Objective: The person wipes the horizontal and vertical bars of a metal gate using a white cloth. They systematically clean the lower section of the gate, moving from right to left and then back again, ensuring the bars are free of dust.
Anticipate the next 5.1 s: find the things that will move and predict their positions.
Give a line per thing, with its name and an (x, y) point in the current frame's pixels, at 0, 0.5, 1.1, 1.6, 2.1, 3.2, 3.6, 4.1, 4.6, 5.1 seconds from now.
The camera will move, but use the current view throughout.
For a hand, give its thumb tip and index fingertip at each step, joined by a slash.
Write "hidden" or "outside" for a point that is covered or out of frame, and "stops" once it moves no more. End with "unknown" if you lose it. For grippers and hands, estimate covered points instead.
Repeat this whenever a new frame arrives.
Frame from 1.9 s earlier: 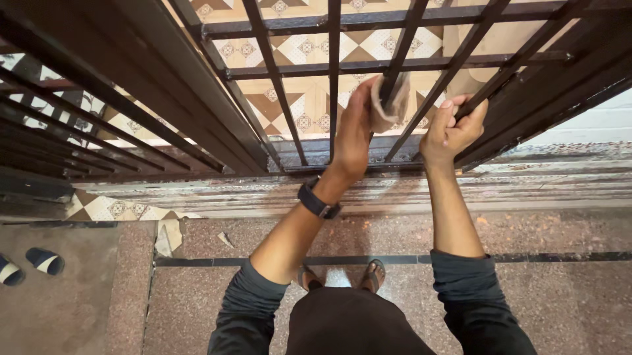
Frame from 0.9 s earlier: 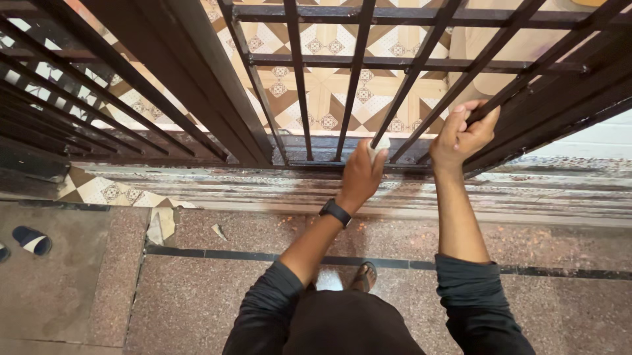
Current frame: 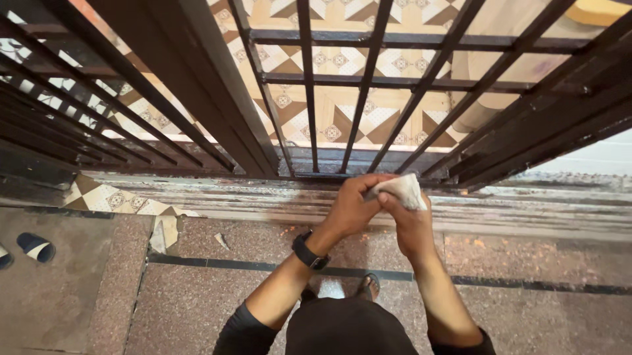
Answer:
white cloth: (400, 189) (616, 162) (536, 141) (534, 127) (557, 113) (453, 167) (451, 167) (562, 104) (610, 68) (602, 72)
left hand: (389, 197)/(396, 178) (315, 126)/(262, 108) (317, 118)/(270, 93) (318, 116)/(266, 91) (298, 105)/(272, 90) (374, 137)/(351, 117) (364, 103)/(355, 127) (363, 102)/(356, 128) stops
right hand: (384, 194)/(394, 172) (599, 172)/outside (522, 146)/(536, 140) (534, 126)/(547, 129) (550, 107)/(557, 94) (451, 168)/(455, 165) (451, 167)/(453, 163) (559, 108)/(564, 86) (616, 64)/(609, 48) (605, 76)/(592, 67)

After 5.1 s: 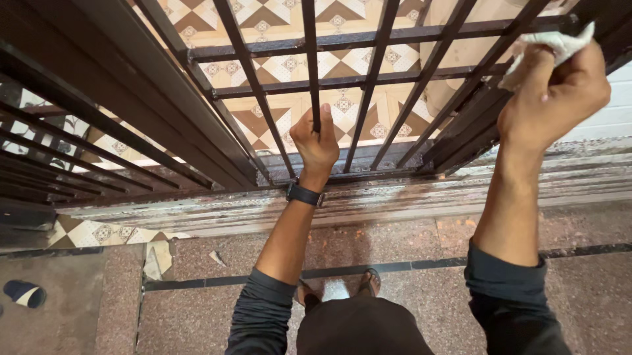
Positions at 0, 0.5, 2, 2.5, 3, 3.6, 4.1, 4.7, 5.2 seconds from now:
white cloth: (548, 49) (504, 76) (519, 88) (589, 30) (562, 38) (451, 95) (455, 95) (495, 61) (440, 62)
right hand: (552, 53)/(539, 45) (492, 64)/(489, 64) (514, 82)/(504, 81) (576, 42)/(562, 17) (555, 46)/outside (440, 88)/(448, 68) (446, 99)/(453, 72) (480, 53)/(497, 28) (441, 55)/(450, 28)

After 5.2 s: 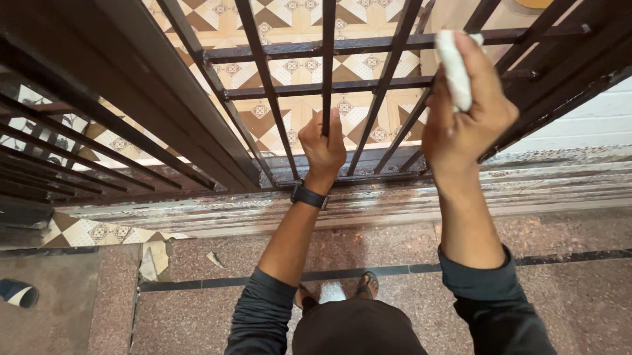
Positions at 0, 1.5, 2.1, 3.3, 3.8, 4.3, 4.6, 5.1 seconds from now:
white cloth: (454, 69) (413, 71) (375, 101) (332, 107) (329, 69) (370, 152) (370, 177) (250, 137)
left hand: (334, 111)/(334, 133) (333, 111)/(327, 133) (334, 112)/(329, 133) (345, 117)/(332, 127) (344, 117)/(336, 123) (335, 138)/(325, 126) (356, 180)/(346, 156) (255, 144)/(243, 146)
right hand: (455, 61)/(465, 35) (410, 60)/(418, 41) (373, 97)/(383, 83) (320, 94)/(327, 98) (312, 62)/(332, 63) (389, 139)/(361, 151) (396, 159)/(363, 157) (409, 130)/(418, 120)

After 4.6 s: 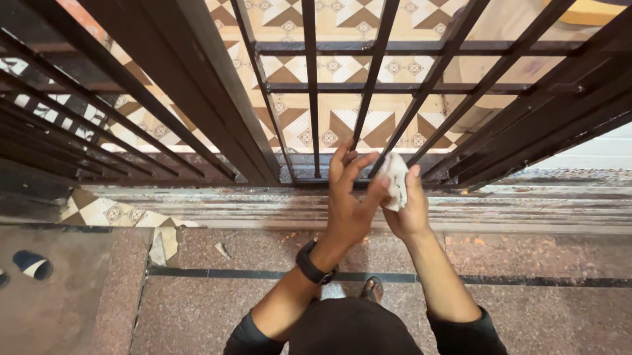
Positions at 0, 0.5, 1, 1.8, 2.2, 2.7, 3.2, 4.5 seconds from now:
white cloth: (394, 181) (290, 131) (301, 102) (299, 101) (333, 91) (330, 78) (329, 132) (302, 144)
left hand: (384, 183)/(375, 159) (294, 138)/(282, 139) (306, 109)/(287, 93) (306, 96)/(316, 83) (330, 99)/(330, 71) (323, 80)/(318, 50) (325, 130)/(327, 112) (306, 150)/(305, 128)
right hand: (421, 166)/(388, 161) (440, 138)/(449, 129) (426, 119)/(425, 127) stops

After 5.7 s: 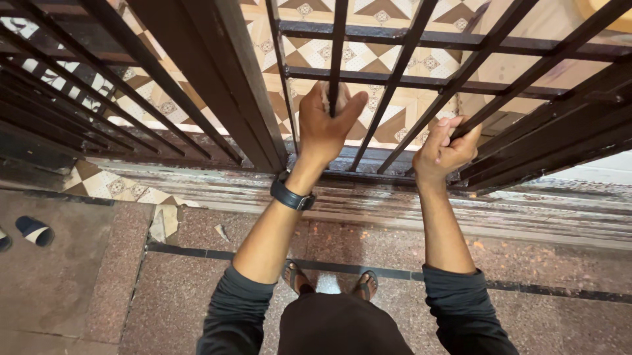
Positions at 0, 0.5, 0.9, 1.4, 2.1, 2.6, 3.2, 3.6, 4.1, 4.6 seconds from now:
white cloth: (334, 97) (326, 140) (326, 154) (331, 127) (331, 126) (326, 157) (334, 93) (330, 138) (312, 155) (261, 52)
left hand: (363, 93)/(341, 110) (345, 139)/(335, 146) (336, 154)/(329, 153) (344, 126)/(339, 121) (341, 124)/(329, 113) (334, 156)/(325, 150) (347, 95)/(336, 84) (339, 138)/(326, 124) (316, 151)/(310, 148) (269, 70)/(243, 38)

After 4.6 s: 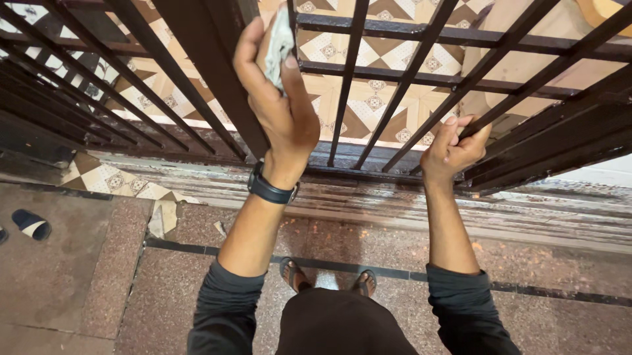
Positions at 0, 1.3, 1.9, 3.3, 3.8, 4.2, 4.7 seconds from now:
white cloth: (278, 47) (304, 154) (307, 121) (308, 137) (297, 112) (297, 168) (312, 162)
left hand: (284, 65)/(261, 34) (317, 153)/(305, 137) (329, 122)/(317, 121) (321, 147)/(316, 131) (304, 123)/(289, 94) (301, 176)/(294, 159) (317, 176)/(310, 151)
right hand: (456, 117)/(456, 125) (462, 121)/(465, 127) (463, 126)/(469, 130) (473, 130)/(477, 128) (469, 123)/(473, 129) (461, 118)/(467, 121) (451, 115)/(455, 123)

